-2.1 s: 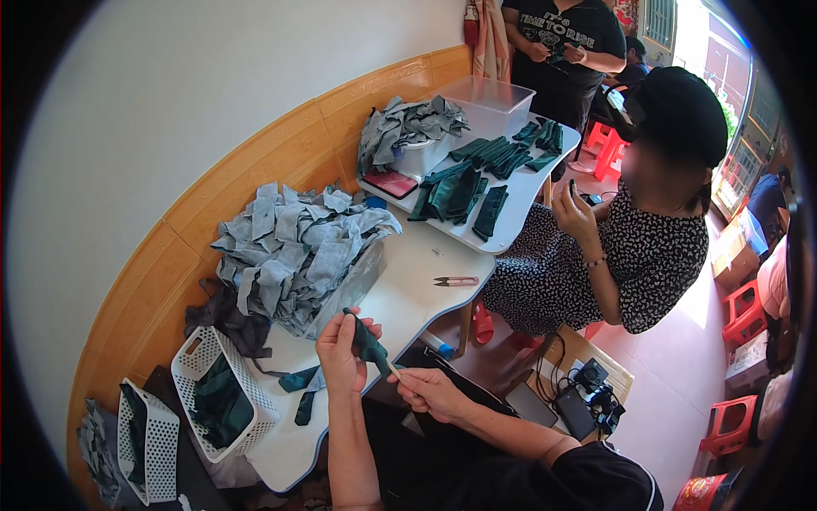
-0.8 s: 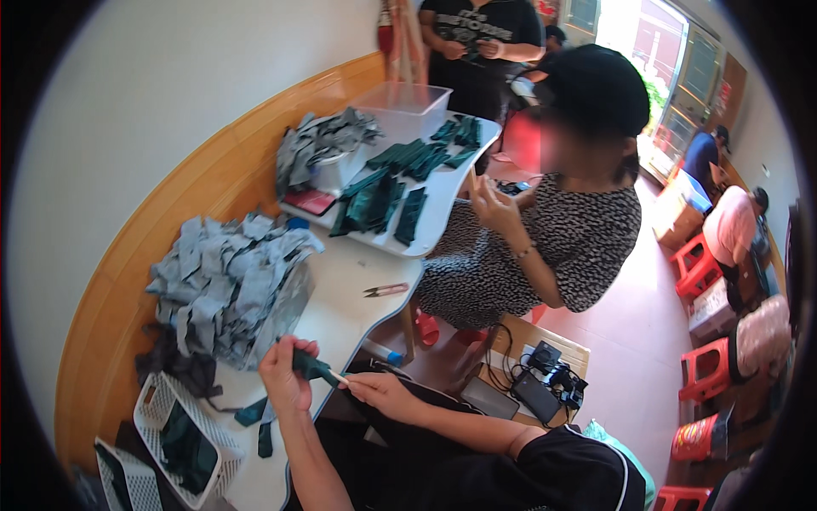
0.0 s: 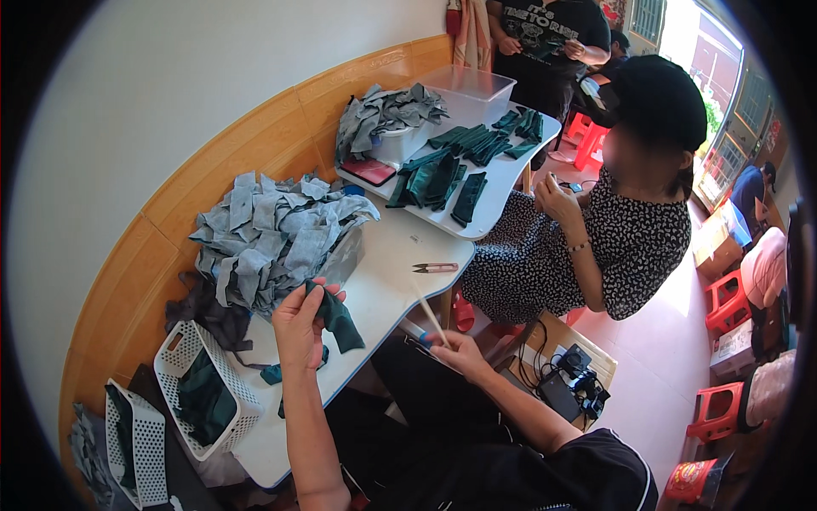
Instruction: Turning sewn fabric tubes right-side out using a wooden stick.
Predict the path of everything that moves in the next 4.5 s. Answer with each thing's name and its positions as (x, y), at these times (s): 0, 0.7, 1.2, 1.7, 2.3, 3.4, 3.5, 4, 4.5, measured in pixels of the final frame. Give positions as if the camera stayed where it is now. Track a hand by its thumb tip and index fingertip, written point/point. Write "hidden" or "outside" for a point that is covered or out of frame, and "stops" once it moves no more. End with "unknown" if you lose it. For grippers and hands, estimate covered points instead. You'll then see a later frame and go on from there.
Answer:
wooden stick: (431, 317) (462, 249) (465, 253) (435, 252) (405, 302) (400, 338) (400, 337) (416, 331) (409, 349)
dark green fabric tube: (336, 317) (398, 299) (403, 308) (405, 342) (368, 328) (360, 315) (361, 315) (383, 308) (382, 339)
left hand: (320, 290)/(324, 282) (345, 302)/(345, 297) (358, 321)/(354, 312) (367, 323)/(381, 328) (345, 293)/(360, 301) (336, 286)/(350, 296) (340, 286)/(353, 295) (374, 301)/(376, 315) (358, 305)/(366, 296)
right hand: (427, 347)/(419, 338) (444, 287)/(442, 284) (448, 284)/(446, 284) (428, 294)/(421, 294) (436, 334)/(423, 319) (438, 362)/(430, 347) (440, 362)/(430, 346) (435, 354)/(426, 345) (421, 362)/(408, 366)

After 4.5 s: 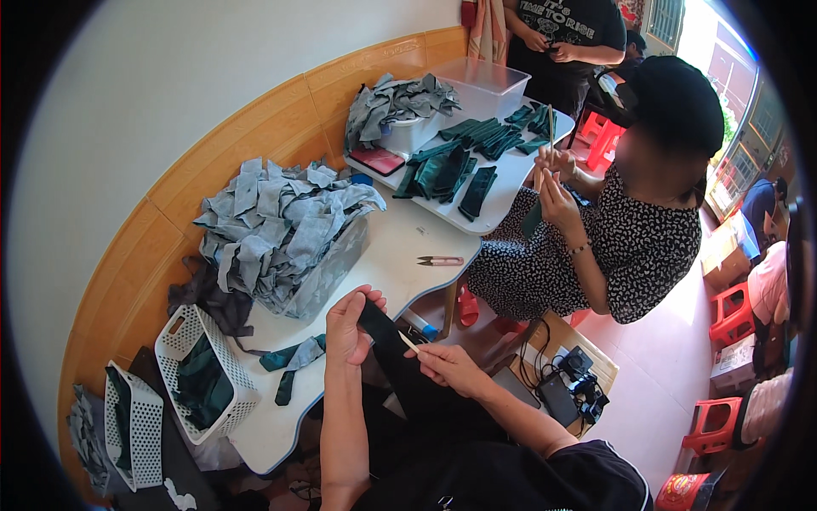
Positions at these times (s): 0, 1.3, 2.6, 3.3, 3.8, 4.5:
wooden stick: (408, 342) (399, 358) (404, 328) (479, 256) (504, 230) (496, 258)
dark green fabric tube: (382, 331) (380, 343) (362, 313) (417, 274) (433, 241) (507, 174)
left hand: (359, 295)/(367, 287) (359, 307)/(365, 297) (338, 279)/(344, 275) (364, 271)/(367, 272) (406, 234)/(399, 233) (437, 229)/(437, 230)
right hand: (420, 356)/(406, 359) (408, 370)/(393, 372) (424, 345)/(421, 331) (457, 266)/(459, 268) (477, 238)/(473, 243) (513, 251)/(498, 243)

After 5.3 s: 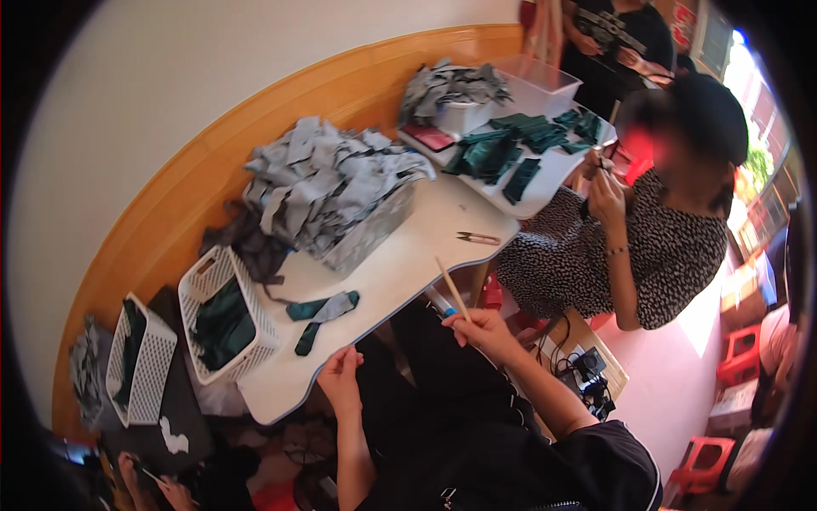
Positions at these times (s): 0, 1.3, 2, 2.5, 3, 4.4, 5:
wooden stick: (454, 293) (302, 306) (367, 274) (360, 275) (347, 288) (367, 281) (367, 281)
dark green fabric tube: hidden hidden (209, 488) (209, 488) (222, 481) (251, 434) (259, 442)
half-turned grey and green fabric tube: (323, 318) (330, 328) (321, 351) (282, 326) stops
left hand: (352, 351)/(352, 346) (328, 343)/(325, 330) (330, 366)/(325, 360) (314, 393)/(295, 386) (220, 480)/(217, 481) (271, 439)/(267, 434) (275, 441)/(273, 437)
right hand: (457, 321)/(445, 321) (336, 307)/(331, 299) (390, 273)/(380, 267) (393, 271)/(383, 260) (378, 299)/(363, 294) (271, 434)/(252, 418) (271, 432)/(259, 428)

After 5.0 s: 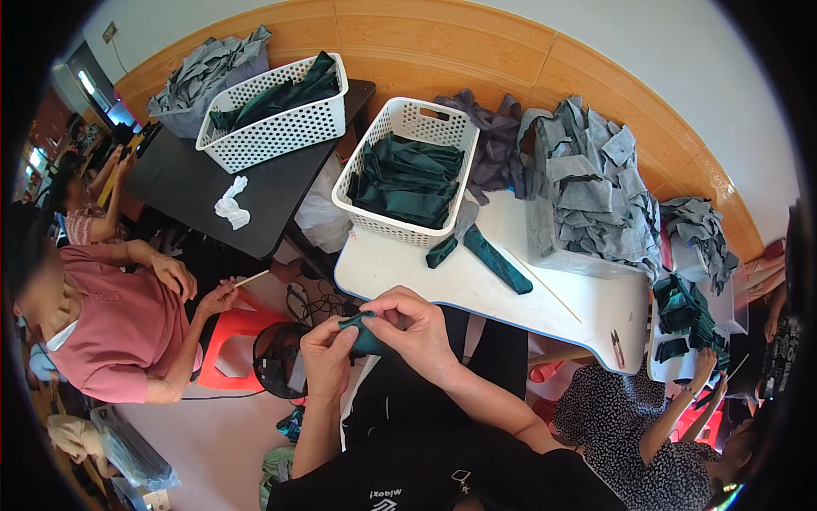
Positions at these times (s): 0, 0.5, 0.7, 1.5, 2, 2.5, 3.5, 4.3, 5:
wooden stick: (546, 287) (546, 287) (546, 287) (546, 287) (546, 287) (546, 287) (423, 328) (432, 324) (409, 334)
dark green fabric tube: (364, 333) (347, 332) (344, 342) (333, 343) (322, 354) (334, 339) (388, 320) (412, 306) (387, 317)
left hand: (353, 328)/(355, 322) (331, 310)/(333, 304) (332, 316)/(332, 306) (314, 323)/(322, 308) (319, 340)/(324, 328) (302, 315)/(311, 304) (311, 260)/(336, 250) (377, 273)/(385, 253) (357, 273)/(369, 258)
right hand: (369, 324)/(364, 310) (359, 338)/(357, 323) (360, 343)/(358, 330) (352, 346)/(352, 337) (343, 352)/(344, 343) (532, 303)/(533, 293) (477, 347)/(475, 334) (462, 348)/(456, 335) (424, 348)/(408, 347)

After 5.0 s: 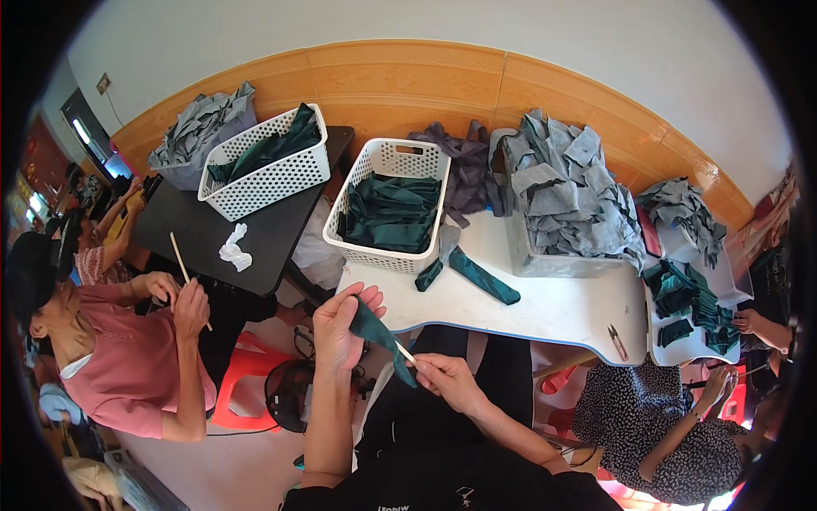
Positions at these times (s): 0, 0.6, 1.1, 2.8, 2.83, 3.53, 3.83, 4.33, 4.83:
wooden stick: (405, 353) (387, 348) (361, 354) (299, 304) (309, 297) (319, 273) (315, 262) (311, 250) (305, 249)
dark green fabric tube: (378, 333) (365, 330) (347, 330) (291, 328) (294, 328) (309, 318) (298, 325) (297, 323) (302, 319)
left hand: (350, 299)/(359, 286) (337, 308)/(343, 295) (311, 302)/(316, 290) (237, 312)/(243, 304) (233, 313)/(238, 305) (244, 323)/(251, 313) (253, 343)/(254, 335) (254, 352)/(255, 342) (268, 347)/(268, 338)
right hand: (420, 364)/(406, 365) (400, 361)/(392, 362) (373, 362)/(360, 368) (307, 345)/(307, 335) (311, 342)/(310, 334) (321, 322)/(323, 317) (309, 308)/(311, 304) (302, 293)/(303, 289) (297, 286)/(295, 278)

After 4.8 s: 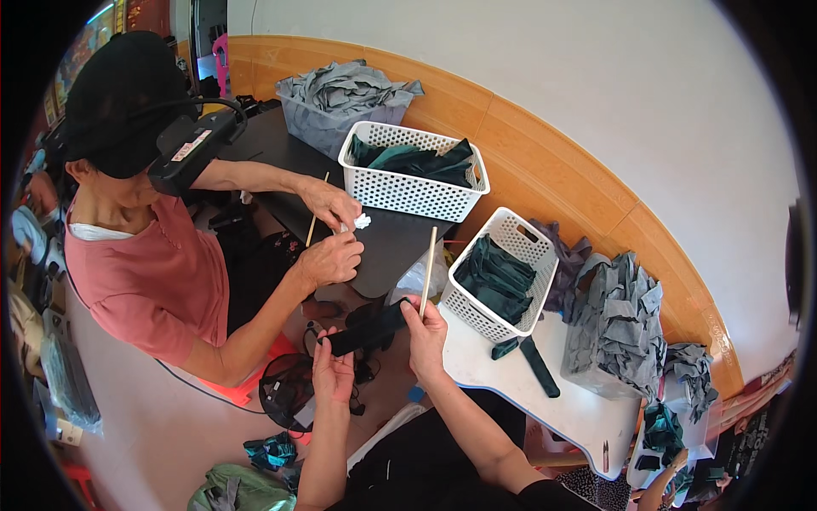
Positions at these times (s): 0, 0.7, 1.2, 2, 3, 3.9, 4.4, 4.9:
wooden stick: (428, 276) (442, 269) (441, 271) (405, 282) (481, 399) (545, 367) (558, 380) (516, 389)
dark green fabric tube: (368, 331) (374, 322) (367, 323) (325, 277) (402, 115) hidden hidden hidden
half-turned grey and green fabric tube: (508, 346) (508, 346) (508, 346) (508, 346) (508, 346) (508, 346) (511, 346) (510, 364)
left hand: (323, 341)/(324, 332) (335, 339)/(331, 329) (321, 332)/(318, 326) (272, 249)/(271, 249) (363, 96)/(347, 99) (518, 399)/(517, 392) (497, 379)/(503, 362) (495, 388)/(498, 382)
right hand: (403, 305)/(404, 297) (417, 295)/(416, 291) (416, 301)/(414, 299) (381, 300)/(379, 300) (470, 425)/(464, 418) (542, 393)/(550, 390) (566, 406)/(568, 396) (512, 388)/(512, 379)

